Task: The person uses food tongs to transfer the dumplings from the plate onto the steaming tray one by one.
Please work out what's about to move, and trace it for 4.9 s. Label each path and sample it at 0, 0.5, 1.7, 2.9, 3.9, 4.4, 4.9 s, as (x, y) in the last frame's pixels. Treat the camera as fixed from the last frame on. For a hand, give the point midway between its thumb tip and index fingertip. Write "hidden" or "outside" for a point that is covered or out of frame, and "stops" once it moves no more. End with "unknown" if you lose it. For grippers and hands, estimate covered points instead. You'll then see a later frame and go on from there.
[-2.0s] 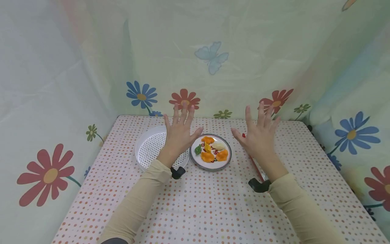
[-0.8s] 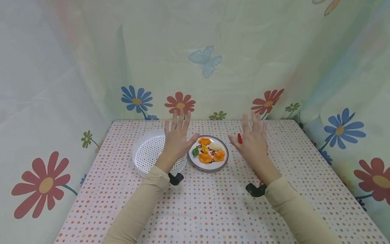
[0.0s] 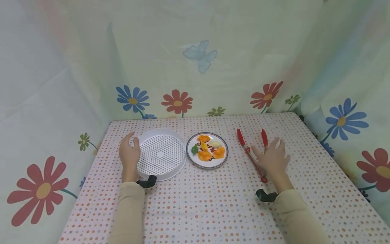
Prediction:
red food tongs: (256, 155) (256, 155) (256, 140) (257, 123) (234, 134) (232, 138) (230, 139)
left hand: (143, 135) (146, 140) (152, 140) (153, 153) stops
right hand: (273, 142) (267, 149) (269, 141) (267, 132) (245, 149) (240, 155) (241, 159)

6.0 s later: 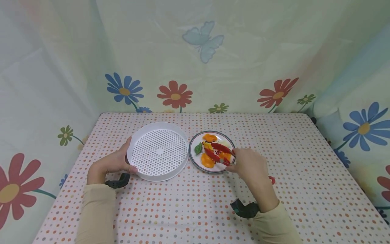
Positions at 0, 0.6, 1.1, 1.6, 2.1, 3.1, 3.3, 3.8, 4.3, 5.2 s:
red food tongs: (229, 157) (229, 155) (230, 153) (229, 150) (225, 149) (210, 148) (196, 149) (166, 153) (159, 156) (165, 153)
yellow dumpling: (207, 146) (207, 146) (207, 141) (205, 137) (201, 134) (187, 134) (173, 137) (145, 147) (139, 150) (140, 151)
right hand: (239, 163) (240, 160) (242, 157) (240, 154) (237, 153) (220, 153) (206, 154) (176, 158) (169, 161) (175, 156)

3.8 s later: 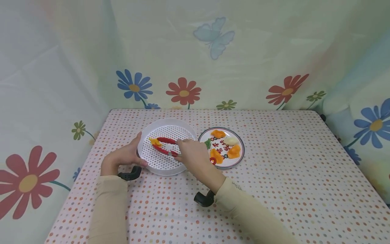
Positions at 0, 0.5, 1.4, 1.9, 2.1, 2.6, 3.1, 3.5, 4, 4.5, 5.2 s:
red food tongs: (176, 148) (169, 151) (175, 149) (211, 133) (232, 129) (250, 137) (248, 141) (244, 141) stops
right hand: (185, 153) (178, 156) (185, 151) (225, 136) (245, 132) (262, 138) (259, 143) (256, 143) stops

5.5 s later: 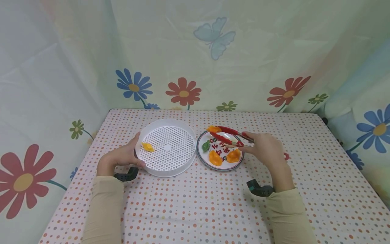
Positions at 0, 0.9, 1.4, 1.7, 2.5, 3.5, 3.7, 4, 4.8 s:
red food tongs: (240, 139) (218, 141) (202, 148) (188, 154) (173, 158) (174, 156) (182, 155) (202, 151) (235, 149)
orange dumpling: (214, 129) (192, 131) (175, 141) (161, 152) (148, 157) stops
right hand: (252, 142) (230, 144) (214, 153) (199, 157) (182, 160) (185, 158) (192, 157) (215, 155) (248, 153)

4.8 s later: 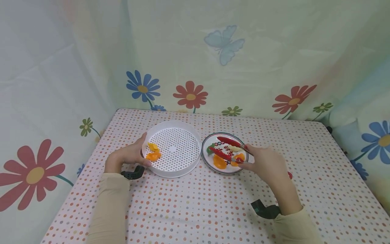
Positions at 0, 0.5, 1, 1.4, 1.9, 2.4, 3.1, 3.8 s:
green dumpling: (210, 150) (210, 150) (210, 150) (210, 150) (210, 150) (218, 143) (217, 144) (219, 139)
right hand: (252, 157) (246, 161) (256, 154) (253, 153) (252, 153) (251, 154) (254, 154) (256, 150)

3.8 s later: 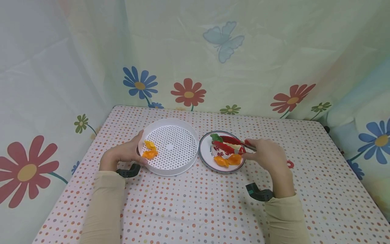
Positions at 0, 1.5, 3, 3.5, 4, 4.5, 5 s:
red food tongs: (243, 147) (184, 146) (177, 146) (181, 146) (211, 138) (255, 138) (263, 150)
green dumpling: (216, 138) (159, 137) (156, 141) stops
right hand: (254, 149) (195, 147) (187, 149) (191, 147) (223, 140) (266, 141) (271, 152)

